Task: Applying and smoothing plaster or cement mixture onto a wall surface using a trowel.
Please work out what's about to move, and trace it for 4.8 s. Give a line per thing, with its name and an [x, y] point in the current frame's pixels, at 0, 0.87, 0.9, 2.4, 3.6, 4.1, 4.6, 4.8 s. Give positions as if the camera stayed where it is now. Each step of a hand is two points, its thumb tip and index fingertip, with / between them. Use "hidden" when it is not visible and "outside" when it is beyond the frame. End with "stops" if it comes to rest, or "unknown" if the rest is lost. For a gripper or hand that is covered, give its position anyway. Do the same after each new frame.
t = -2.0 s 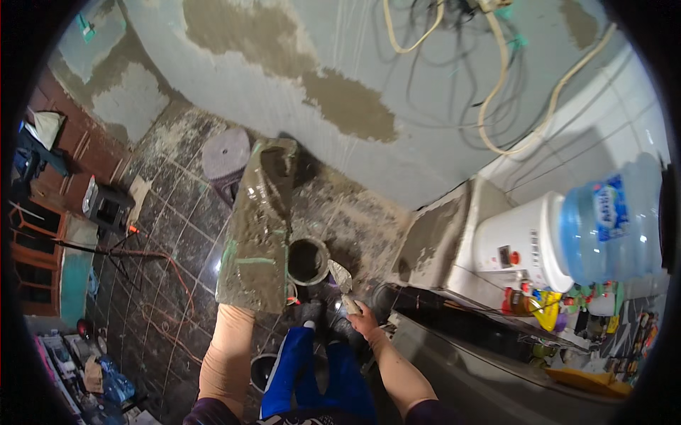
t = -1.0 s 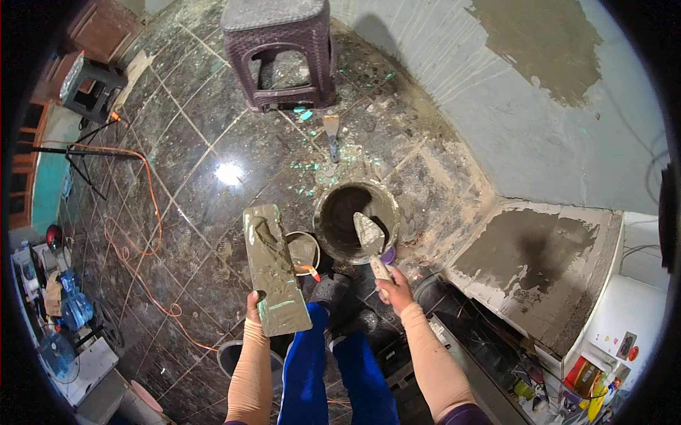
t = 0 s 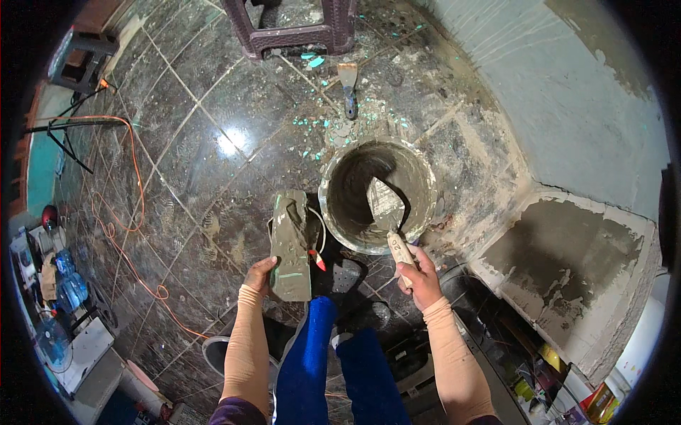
pointed trowel with wooden handle: [392, 223] [406, 211] [406, 210] hidden hidden hidden hidden hidden
gray bucket of cement mix: [377, 197] [377, 197] [377, 197] [663, 225] hidden hidden hidden hidden
left hand: [275, 261]/[282, 256] [323, 247]/[310, 233] [340, 244]/[330, 229] unknown
right hand: [399, 265]/[400, 249] [414, 256]/[423, 233] [416, 254]/[427, 228] unknown

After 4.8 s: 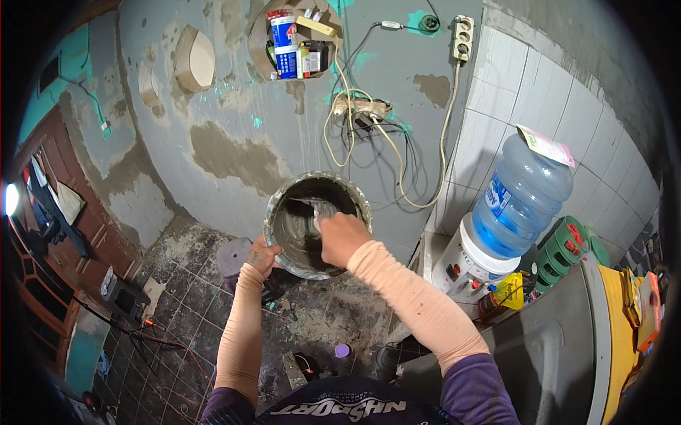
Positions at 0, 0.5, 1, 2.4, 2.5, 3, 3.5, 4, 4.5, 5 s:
pointed trowel with wooden handle: [314, 211] [309, 224] [315, 247] [328, 222] [325, 239] [315, 229] [315, 220] [329, 193] [326, 219] [320, 225]
gray bucket of cement mix: [317, 225] [312, 216] [312, 219] [324, 211] [319, 210] [317, 208] [313, 206] [314, 212] [317, 206] [317, 212]
left hand: [282, 250]/[285, 233] [271, 238]/[273, 218] [273, 241]/[276, 225] [287, 231]/[289, 210] [286, 231]/[286, 210] [283, 231]/[281, 213] [279, 230]/[279, 212] [275, 229]/[276, 207] [285, 225]/[282, 201] [288, 234]/[281, 202]
right hand: [330, 243]/[329, 234] [337, 257]/[330, 236] [346, 265]/[332, 249] [351, 252]/[346, 235] [350, 258]/[345, 244] [341, 252]/[331, 239] [343, 245]/[330, 231] [350, 232]/[340, 212] [338, 247]/[332, 231] [324, 252]/[325, 246]

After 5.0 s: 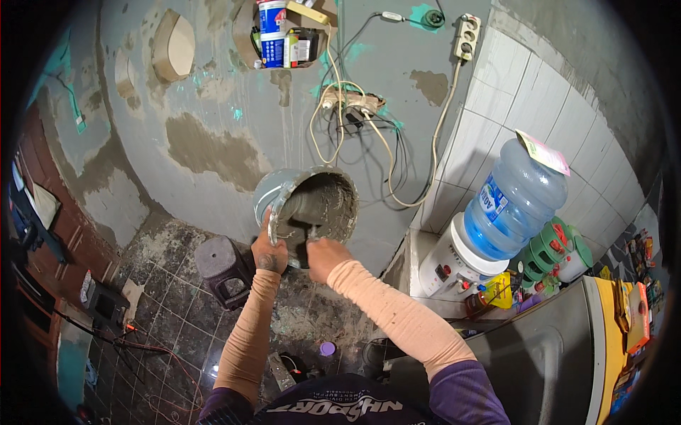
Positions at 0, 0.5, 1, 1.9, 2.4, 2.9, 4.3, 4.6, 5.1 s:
rectangular green plastering float: [281, 371] [281, 371] [281, 371] [281, 371] [281, 371] [281, 371] [281, 372] [279, 360] [278, 313]
pointed trowel with wooden handle: [311, 231] [303, 242] [302, 240] [331, 283] [331, 322] [332, 334] [319, 344] [310, 342] [306, 304]
gray bucket of cement mix: [306, 216] [299, 226] [293, 231] [294, 286] [304, 325] [310, 331] stops
left hand: [277, 241]/[268, 206] [268, 261]/[263, 227] [260, 269]/[250, 239] [280, 312]/[270, 300] [304, 340]/[297, 337] [282, 378]/[284, 380] [278, 388]/[283, 388] [274, 378]/[279, 378] [267, 332]/[276, 333]
right hand: [316, 260]/[317, 253] [309, 243]/[305, 241] [325, 252]/[310, 248] [367, 305]/[355, 298] [355, 335]/[348, 332] [352, 344]/[347, 340] [341, 350]/[335, 348] [333, 350]/[328, 347] [323, 330]/[323, 315]

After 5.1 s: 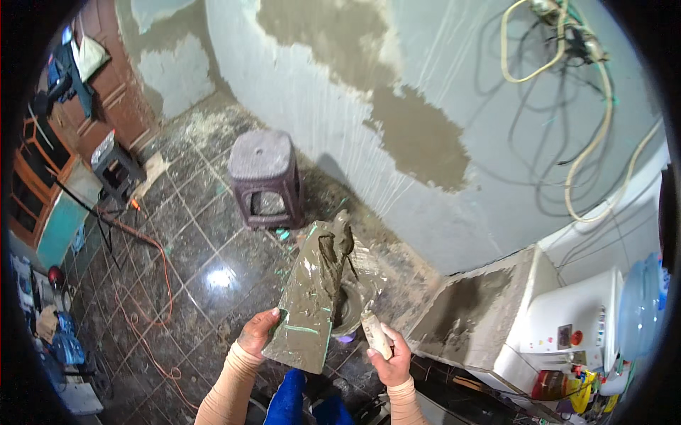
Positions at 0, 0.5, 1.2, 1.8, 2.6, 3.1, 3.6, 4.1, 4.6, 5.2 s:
rectangular green plastering float: [309, 297] [388, 294] [497, 48] [286, 269] [385, 288] [405, 291] [413, 298] [430, 291] [435, 294] [442, 290]
pointed trowel with wooden handle: [365, 292] [434, 255] [486, 276] [375, 361] [405, 344] [425, 335] [430, 326] [442, 303] [447, 287] [443, 294]
left hand: [273, 311]/[288, 318] [310, 301]/[334, 302] [77, 139]/[288, 160] [238, 295]/[255, 294] [354, 306]/[361, 302] [387, 299]/[390, 298] [401, 304]/[399, 304] [423, 291]/[422, 292] [429, 292]/[430, 295] [437, 288]/[437, 294]
right hand: [370, 350]/[382, 325] [424, 350]/[448, 321] [459, 372]/[487, 343] [372, 391]/[371, 384] [401, 379]/[396, 368] [405, 360]/[414, 354] [414, 350]/[426, 344] [429, 327]/[441, 322] [436, 311]/[447, 302] [441, 311]/[446, 305]

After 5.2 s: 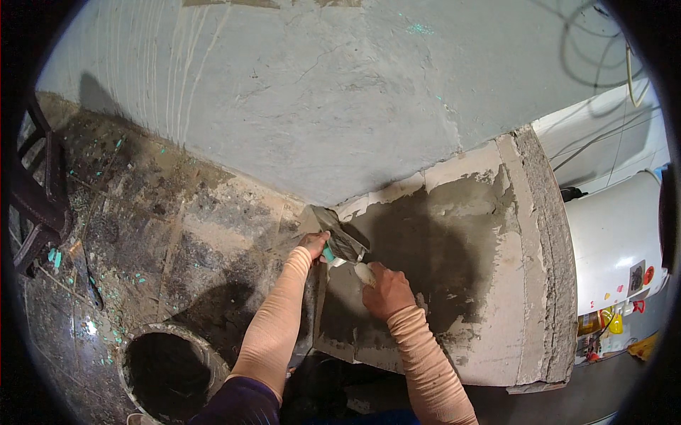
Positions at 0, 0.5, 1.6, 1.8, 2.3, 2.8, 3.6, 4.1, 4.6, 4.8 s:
rectangular green plastering float: [338, 236] [341, 233] [364, 204] [356, 198] [352, 189] [371, 177] [317, 230] [304, 240] [266, 228] [262, 228]
pointed trowel with wooden handle: [358, 253] [373, 228] [444, 217] [423, 288] [388, 339] [377, 352] [378, 349] [343, 291] [334, 236] [342, 213]
left hand: [326, 234]/[330, 242] [338, 226]/[332, 236] [350, 190]/[347, 197] [334, 183]/[333, 197] [330, 170]/[334, 189] [349, 157]/[360, 177] [299, 220]/[304, 224] [284, 233]/[289, 235] [244, 220]/[246, 225] [237, 217]/[241, 219]
right hand: [371, 287]/[373, 270] [390, 276]/[394, 251] [454, 308]/[472, 272] [425, 376]/[436, 348] [398, 408]/[408, 387] [387, 420]/[397, 400] [388, 416]/[398, 394] [344, 356]/[358, 331] [337, 266]/[341, 257] [340, 234]/[348, 224]

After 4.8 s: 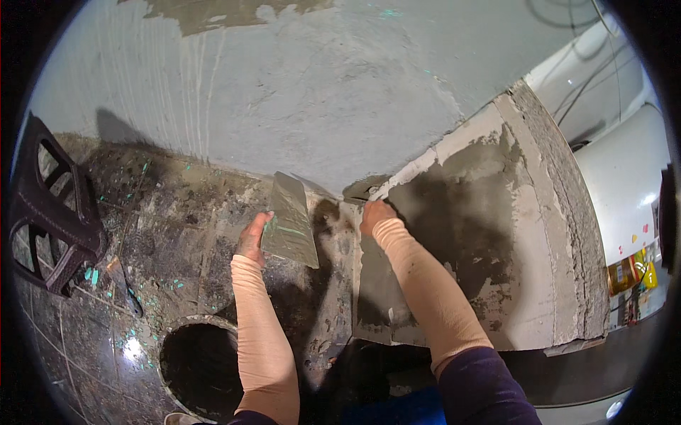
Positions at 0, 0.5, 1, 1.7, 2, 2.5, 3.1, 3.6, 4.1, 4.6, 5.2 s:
rectangular green plastering float: [289, 221] [273, 224] [287, 221] [276, 238] [291, 233] [288, 235] [280, 236] [299, 236] [311, 236] [307, 239] [334, 225]
pointed trowel with wooden handle: [365, 200] [373, 188] [382, 187] [360, 193] [369, 192] [369, 183] [374, 185] [387, 175] [426, 136] [402, 156] [381, 261]
left hand: [265, 212]/[269, 216] [249, 216]/[255, 223] [263, 214]/[270, 220] [261, 228]/[263, 223] [274, 224]/[275, 221] [273, 224]/[273, 215] [266, 223]/[264, 213] [287, 221]/[283, 212] [298, 220]/[300, 215] [291, 224]/[295, 228] [311, 212]/[317, 216]
right hand: [366, 220]/[372, 210] [392, 188]/[392, 178] [410, 182]/[406, 172] [365, 190]/[375, 185] [375, 179]/[385, 181] [391, 171]/[391, 163] [401, 181]/[395, 169] [416, 167]/[409, 153] [452, 127]/[451, 114] [441, 155]/[439, 137] [390, 307]/[402, 285]

